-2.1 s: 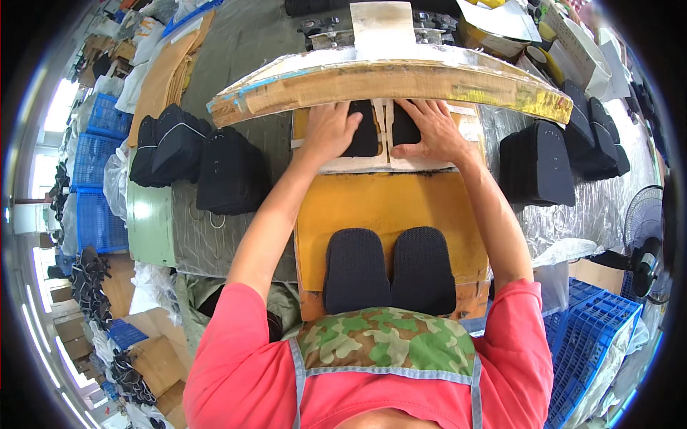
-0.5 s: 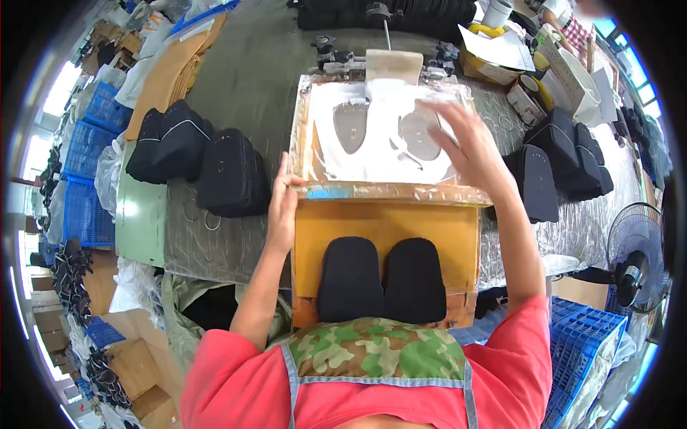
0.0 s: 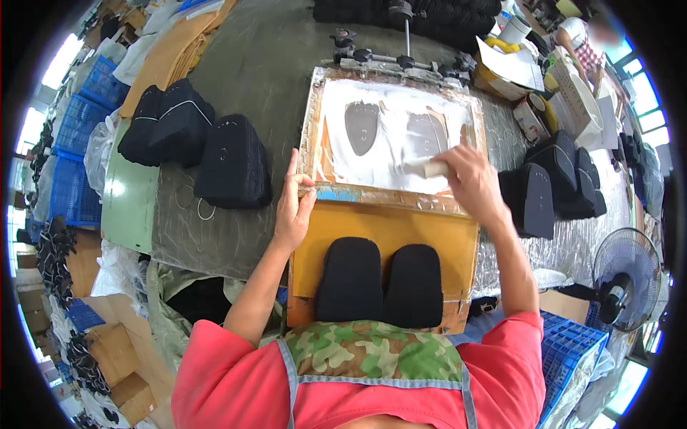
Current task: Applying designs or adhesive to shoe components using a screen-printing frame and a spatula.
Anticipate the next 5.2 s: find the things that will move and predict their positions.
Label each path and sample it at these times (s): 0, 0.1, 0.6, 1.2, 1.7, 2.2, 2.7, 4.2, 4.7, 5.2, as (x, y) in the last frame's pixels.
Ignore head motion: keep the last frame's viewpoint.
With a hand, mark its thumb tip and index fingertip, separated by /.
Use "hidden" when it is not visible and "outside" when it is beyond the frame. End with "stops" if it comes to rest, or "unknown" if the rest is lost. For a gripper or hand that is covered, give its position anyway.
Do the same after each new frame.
wooden screen-printing frame: (393, 139) (395, 139) (392, 139) (397, 141) (424, 95) (434, 102) stops
wooden squeegee spatula: (427, 168) (430, 124) (367, 114) (407, 94) (418, 56) stops
black fabric shoe piece: hidden hidden hidden hidden (377, 144) (363, 141) (357, 139) (223, 156) stops
black fabric shoe piece: hidden hidden hidden hidden (445, 156) (428, 155) (547, 202) (541, 199) stops
black fabric shoe piece: (413, 285) (413, 285) (413, 285) (413, 285) (413, 285) (413, 285) (413, 285) (412, 283) (434, 164) (422, 154)
left hand: (311, 193)/(309, 177) (310, 188)/(309, 182) (308, 191)/(309, 184) (312, 189)/(313, 180) (269, 90)/(279, 65) (342, 135)/(347, 118) (333, 128)/(330, 122) (297, 228)/(307, 212) (347, 272)/(361, 252) (346, 261)/(355, 247)
right hand: (445, 160)/(442, 155) (449, 128)/(446, 122) (383, 129)/(386, 123) (424, 91)/(421, 83) (510, 244)/(497, 231) (438, 146)/(441, 139) (561, 199)/(567, 185) (435, 280)/(436, 249) (449, 146)/(453, 142) (408, 144)/(418, 117)

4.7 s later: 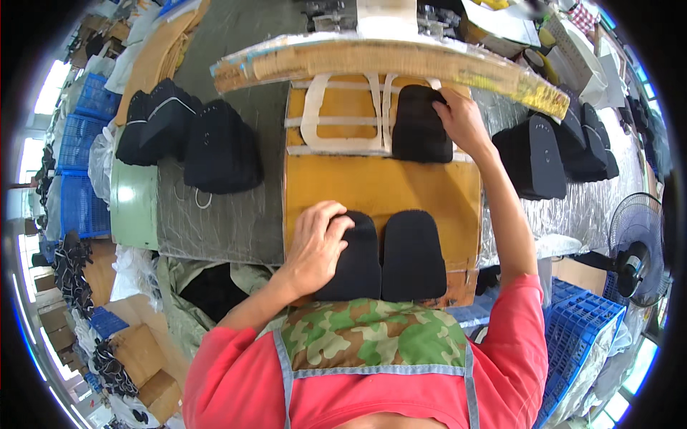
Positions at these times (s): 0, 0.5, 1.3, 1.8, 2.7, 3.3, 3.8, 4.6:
wooden screen-printing frame: (391, 54) (391, 54) (391, 54) (391, 54) (379, 94) (369, 102) (366, 101) (383, 105)
wooden squeegee spatula: (386, 15) (386, 15) (386, 15) (386, 15) (386, 15) (359, 119) (363, 132) (392, 49)
black fabric shoe piece: (350, 255) (347, 250) (349, 111) (347, 112) hidden hidden hidden hidden
black fabric shoe piece: (422, 124) (409, 115) (407, 113) (408, 113) hidden hidden hidden hidden
left hand: (340, 245)/(350, 222) (336, 234)/(342, 218) (360, 106)/(343, 75) (359, 108)/(356, 80) (259, 156)/(269, 133) (296, 176)/(294, 165) (295, 175)/(292, 165) (295, 170)/(292, 158)
right hand: (435, 105)/(440, 100) (393, 108)/(399, 78) (383, 133)/(404, 83) (391, 116)/(405, 85) (449, 196)/(438, 171) (376, 114)/(374, 111) (385, 119)/(373, 110) (402, 46)/(400, 40)

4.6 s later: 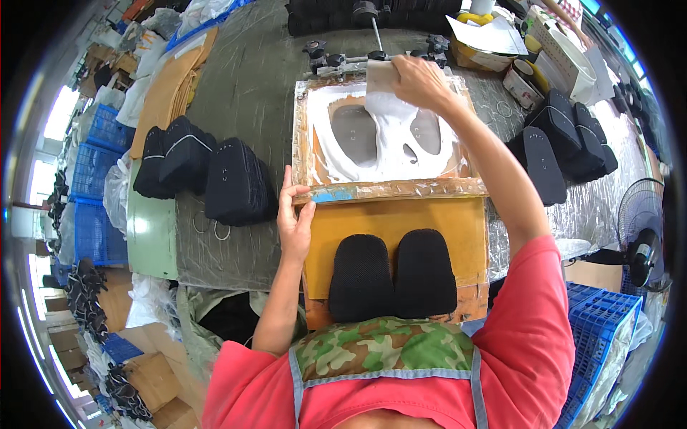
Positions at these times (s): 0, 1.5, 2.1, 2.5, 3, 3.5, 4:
wooden screen-printing frame: (384, 137) (386, 89) stops
wooden squeegee spatula: (389, 82) (384, 50) stops
black fabric shoe piece: hidden (340, 146) (196, 183) (235, 181) (225, 179) stops
black fabric shoe piece: (361, 277) (361, 277) (361, 277) (361, 277) (361, 277) (366, 278) (353, 262)
black fabric shoe piece: (425, 272) (425, 272) (425, 272) (425, 272) (423, 271) (427, 144) (412, 145)
left hand: (309, 202)/(306, 191) (311, 147)/(309, 144) (176, 192)/(178, 185) (208, 186)/(210, 179) (339, 263)/(343, 230) (352, 272)/(361, 262) (335, 239)/(341, 224)
right hand: (397, 78)/(395, 72) (551, 157)/(553, 142) (529, 175)/(549, 141) (440, 268)/(441, 220) (434, 265)/(431, 241) (433, 120)/(435, 111) (392, 139)/(399, 111)

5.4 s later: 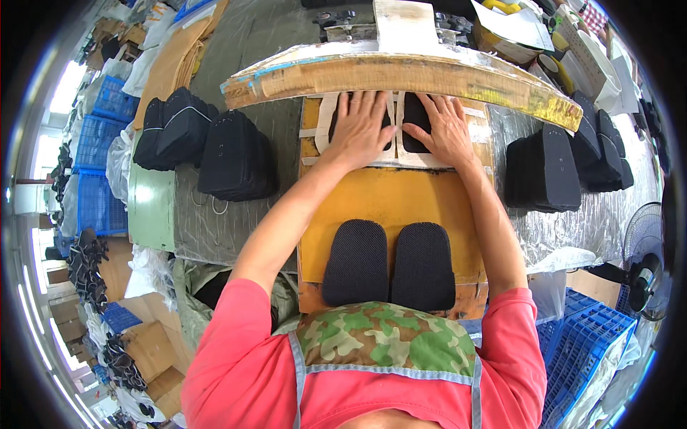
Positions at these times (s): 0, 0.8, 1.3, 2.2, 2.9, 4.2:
wooden screen-printing frame: (404, 68) (404, 68) (404, 68) (393, 66) (397, 115) (373, 117)
wooden squeegee spatula: (406, 25) (406, 25) (406, 25) (406, 25) (406, 25) (350, 103)
left hand: (393, 125)/(381, 89) (378, 116)/(378, 91) (373, 119)/(365, 92) (246, 114)/(235, 92) (314, 178)/(314, 173) (309, 181)/(307, 174)
right hand: (405, 125)/(420, 90) (414, 121)/(425, 94) (427, 118)/(429, 102) (405, 139)/(425, 100) (429, 63)/(429, 29) (371, 105)/(363, 101)

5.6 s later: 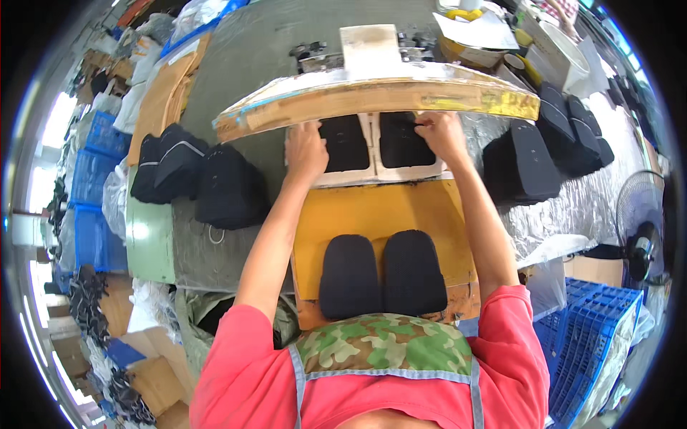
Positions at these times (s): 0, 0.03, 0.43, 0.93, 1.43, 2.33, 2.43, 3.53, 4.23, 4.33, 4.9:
black fabric shoe piece: (342, 144) (341, 144) (329, 147) (185, 210) (217, 193) (207, 189) stops
black fabric shoe piece: (407, 139) (405, 140) (534, 143) (521, 148) (515, 146) (524, 151) stops
black fabric shoe piece: (350, 276) (350, 276) (350, 276) (350, 276) (350, 276) (350, 276) (343, 276) (327, 214) (337, 147) stops
black fabric shoe piece: (413, 271) (413, 271) (413, 271) (413, 271) (413, 271) (407, 262) (407, 196) (396, 142) (390, 143) stops
left hand: (315, 140)/(313, 126) (318, 140)/(316, 126) (303, 142)/(299, 137) (165, 226)/(159, 214) (193, 192)/(193, 185) (301, 255)/(302, 246) (323, 270)/(324, 248) (309, 202)/(310, 184) (346, 143)/(331, 115) stops
right hand: (413, 130)/(414, 120) (417, 130)/(417, 121) (550, 144)/(554, 121) (538, 136)/(538, 120) (516, 169)/(538, 130) (425, 233)/(428, 222) (424, 172)/(429, 166) (375, 144)/(383, 106) stops

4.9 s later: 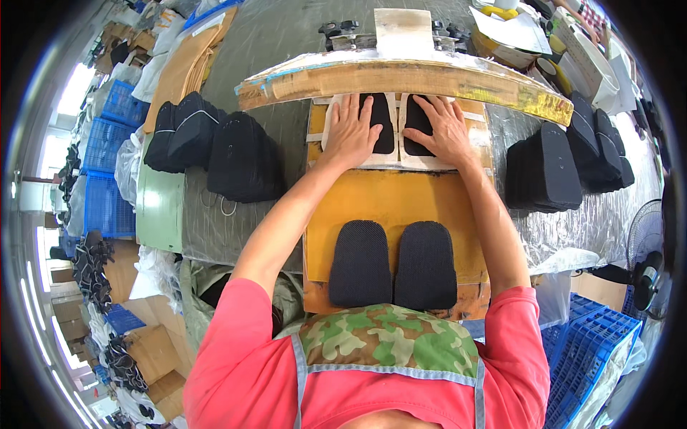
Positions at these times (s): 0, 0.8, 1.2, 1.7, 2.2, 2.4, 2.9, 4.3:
wooden screen-printing frame: (405, 70) (405, 70) (405, 70) (379, 80) (386, 118) (369, 118) (373, 120) (398, 70)
wooden squeegee spatula: (404, 32) (404, 32) (404, 32) (404, 32) (412, 76) (377, 139) (387, 149) (400, 34)
left hand: (376, 125)/(367, 97) (372, 117)/(371, 92) (366, 116)/(364, 96) (234, 120)/(255, 84) (320, 177)/(321, 172) (313, 182)/(313, 175) (313, 182)/(314, 176) (254, 94)/(251, 62)
right hand: (405, 131)/(418, 97) (408, 130)/(417, 98) (410, 135)/(419, 103) (434, 196)/(424, 166) (415, 74)/(408, 61) (393, 139)/(383, 133) (404, 146)/(390, 138) (459, 131)/(456, 126)

